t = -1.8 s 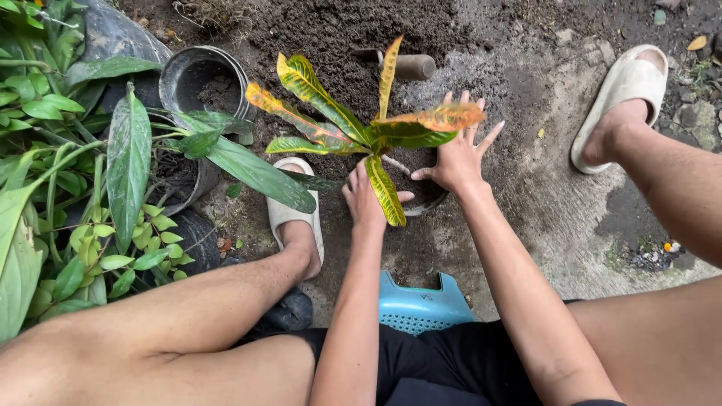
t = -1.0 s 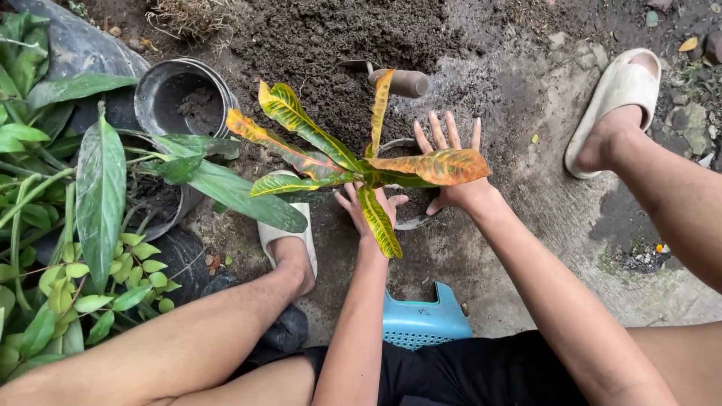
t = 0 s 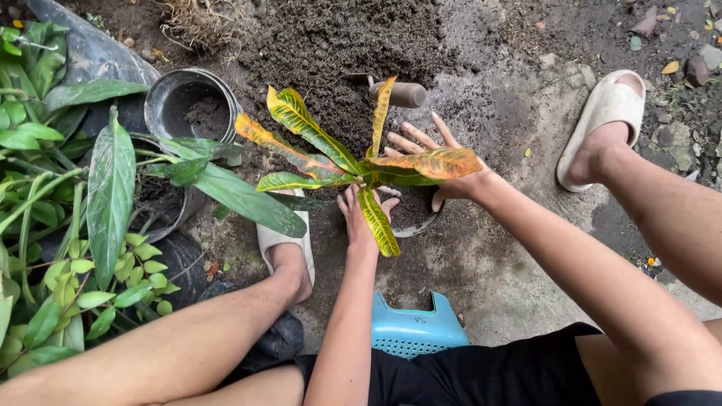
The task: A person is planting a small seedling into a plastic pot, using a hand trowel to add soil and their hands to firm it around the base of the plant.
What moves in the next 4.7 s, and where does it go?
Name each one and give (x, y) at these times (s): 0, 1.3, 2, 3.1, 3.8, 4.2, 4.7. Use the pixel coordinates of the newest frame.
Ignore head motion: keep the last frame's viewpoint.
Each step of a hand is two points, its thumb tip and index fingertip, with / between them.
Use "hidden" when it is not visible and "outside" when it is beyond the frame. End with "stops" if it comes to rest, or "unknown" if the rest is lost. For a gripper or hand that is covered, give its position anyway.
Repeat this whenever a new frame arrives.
left hand: (398, 198)/(363, 180) (385, 207)/(362, 177) (399, 201)/(364, 179) (416, 203)/(370, 186) (409, 215)/(389, 191) stops
right hand: (425, 227)/(383, 152) (452, 226)/(420, 196) (419, 217)/(404, 143) (415, 181)/(398, 125) (414, 227)/(414, 195) (423, 206)/(413, 181) (413, 213)/(403, 181)

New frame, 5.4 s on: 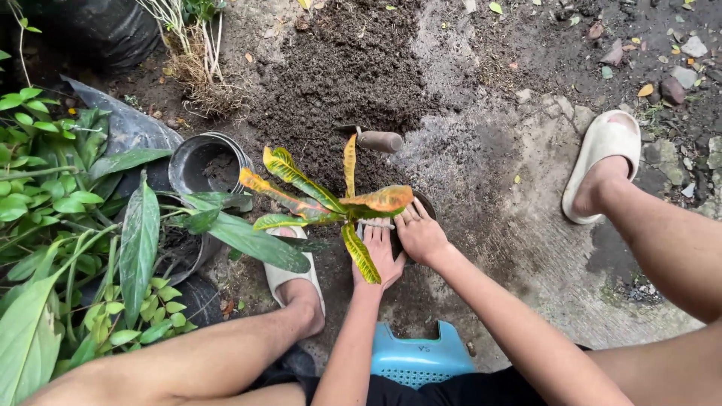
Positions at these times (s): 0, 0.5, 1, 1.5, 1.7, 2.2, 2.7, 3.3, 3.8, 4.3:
croton seedling with yellow-green leaves: (345, 213) (346, 204) (349, 209) (342, 198) (340, 196) (338, 199) (335, 197) (338, 193) stops
left hand: (407, 254)/(388, 222) (406, 252)/(386, 213) (402, 254)/(386, 222) (394, 252)/(382, 222) (402, 251)/(380, 221) (400, 246)/(383, 219) (394, 254)/(380, 221) (400, 264)/(384, 224) (400, 268)/(386, 224) (394, 262)/(382, 222)
right hand: (403, 232)/(394, 210) (413, 250)/(399, 210) (408, 239)/(399, 211) (406, 250)/(412, 218) (405, 249)/(411, 216) (406, 250)/(410, 212) (407, 249)/(408, 213) (400, 246)/(404, 214) (407, 250)/(406, 216) (396, 243)/(406, 216)

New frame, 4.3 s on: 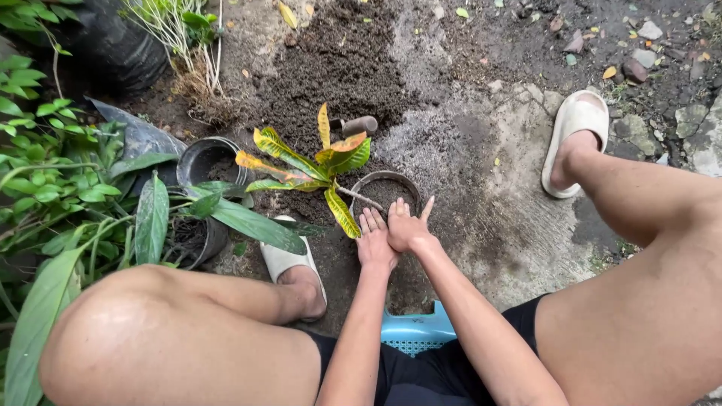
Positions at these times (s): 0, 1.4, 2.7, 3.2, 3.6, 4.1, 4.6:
left hand: (387, 248)/(373, 211) (394, 235)/(379, 214) (388, 239)/(349, 198) (389, 229)/(348, 199) (384, 222)/(353, 201) (389, 227)/(374, 207) (386, 227)/(374, 207)
right hand: (387, 227)/(395, 203) (394, 217)/(388, 193) (399, 236)/(409, 167) (399, 235)/(410, 163) (399, 228)/(392, 180) (391, 224)/(391, 196) (386, 226)/(389, 198)

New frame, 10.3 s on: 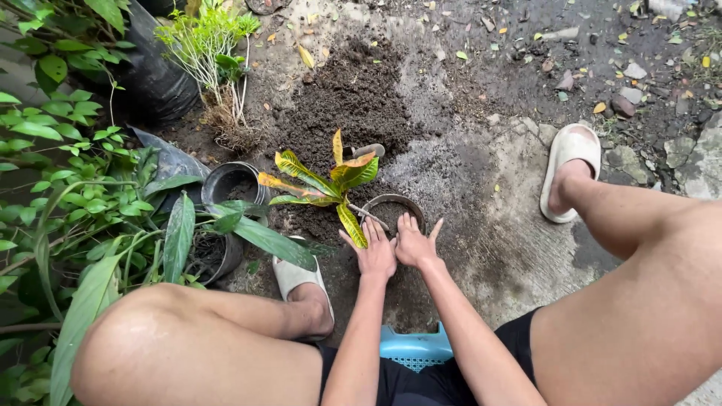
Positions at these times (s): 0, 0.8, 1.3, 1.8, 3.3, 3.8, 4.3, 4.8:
left hand: (396, 239)/(375, 219) (388, 251)/(379, 222) (392, 242)/(377, 227) (392, 250)/(382, 228) (393, 252)/(381, 231) (399, 244)/(383, 226) (390, 249)/(382, 228) (394, 244)/(383, 228)

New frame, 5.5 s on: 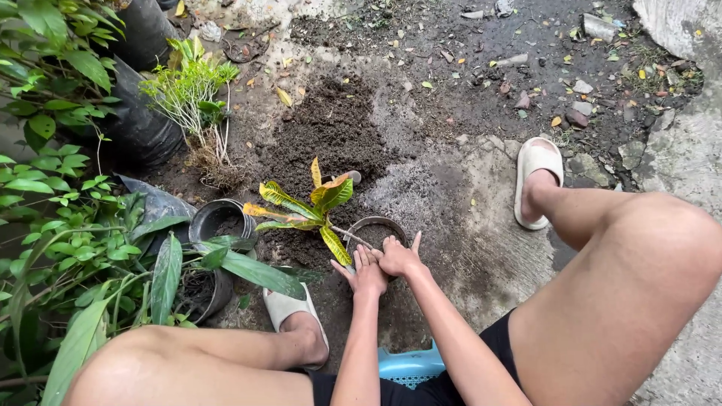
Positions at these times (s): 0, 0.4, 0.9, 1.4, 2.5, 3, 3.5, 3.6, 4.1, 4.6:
left hand: (370, 274)/(365, 248) (369, 276)/(365, 247) (386, 267)/(363, 245) (387, 268)/(364, 243) (389, 272)/(355, 241) (388, 272)/(353, 241) (384, 264)/(366, 247) (385, 264)/(365, 248) (383, 266)/(365, 249) (376, 272)/(367, 254)
right hand: (372, 248)/(387, 240) (365, 246)/(386, 243) (381, 248)/(387, 241) (385, 273)/(390, 241) (389, 239)/(396, 210) (388, 258)/(415, 208) (388, 260)/(388, 219) (390, 258)/(388, 224) (384, 268)/(390, 240) (385, 262)/(386, 249)

